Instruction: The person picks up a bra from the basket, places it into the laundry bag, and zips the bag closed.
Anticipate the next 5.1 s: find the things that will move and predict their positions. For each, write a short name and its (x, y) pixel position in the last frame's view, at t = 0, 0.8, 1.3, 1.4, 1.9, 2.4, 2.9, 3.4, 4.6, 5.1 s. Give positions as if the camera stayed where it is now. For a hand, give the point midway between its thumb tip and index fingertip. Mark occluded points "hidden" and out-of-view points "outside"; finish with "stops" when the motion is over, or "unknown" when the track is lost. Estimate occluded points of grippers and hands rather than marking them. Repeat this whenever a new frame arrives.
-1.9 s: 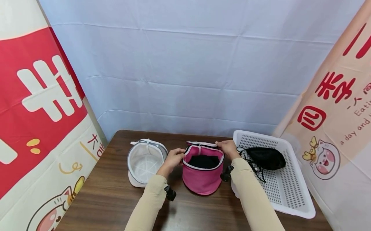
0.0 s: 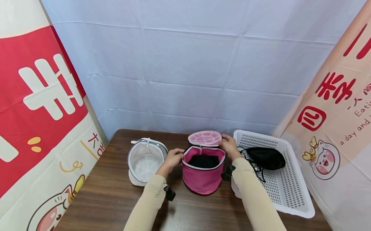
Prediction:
right hand: (224, 139) (223, 137) (223, 136) (223, 135) (225, 134) (228, 134) (228, 135) (226, 137) (225, 143) (226, 148)

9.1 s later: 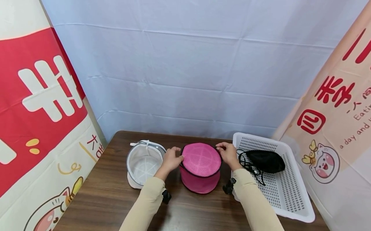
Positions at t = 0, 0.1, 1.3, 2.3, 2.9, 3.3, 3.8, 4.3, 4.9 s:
left hand: (186, 153) (186, 152) (193, 147) (193, 151) (193, 149) (186, 147) unknown

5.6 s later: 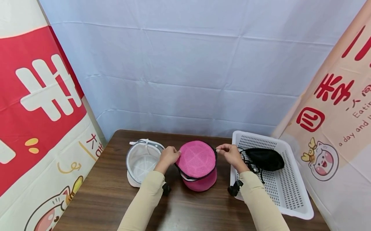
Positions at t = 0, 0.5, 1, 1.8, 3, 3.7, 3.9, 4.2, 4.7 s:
left hand: (184, 153) (183, 150) (190, 143) (193, 140) (190, 147) stops

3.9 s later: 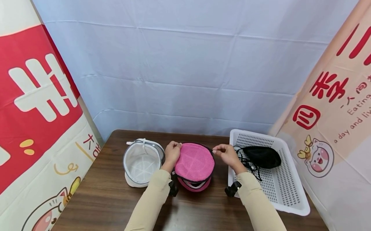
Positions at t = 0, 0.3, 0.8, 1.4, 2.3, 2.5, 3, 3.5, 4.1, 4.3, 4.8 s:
left hand: (185, 145) (183, 145) (186, 145) (183, 144) (181, 147) (182, 149) (182, 150) (185, 146) (194, 142) (196, 140) (197, 141)

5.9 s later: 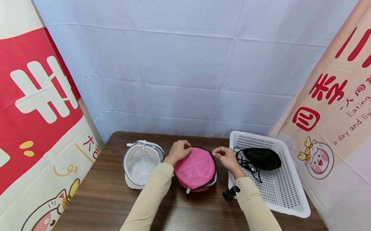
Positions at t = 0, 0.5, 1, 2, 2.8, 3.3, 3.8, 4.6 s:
left hand: (195, 148) (194, 148) (190, 147) (184, 147) (185, 149) (191, 145) (196, 144) (193, 147)

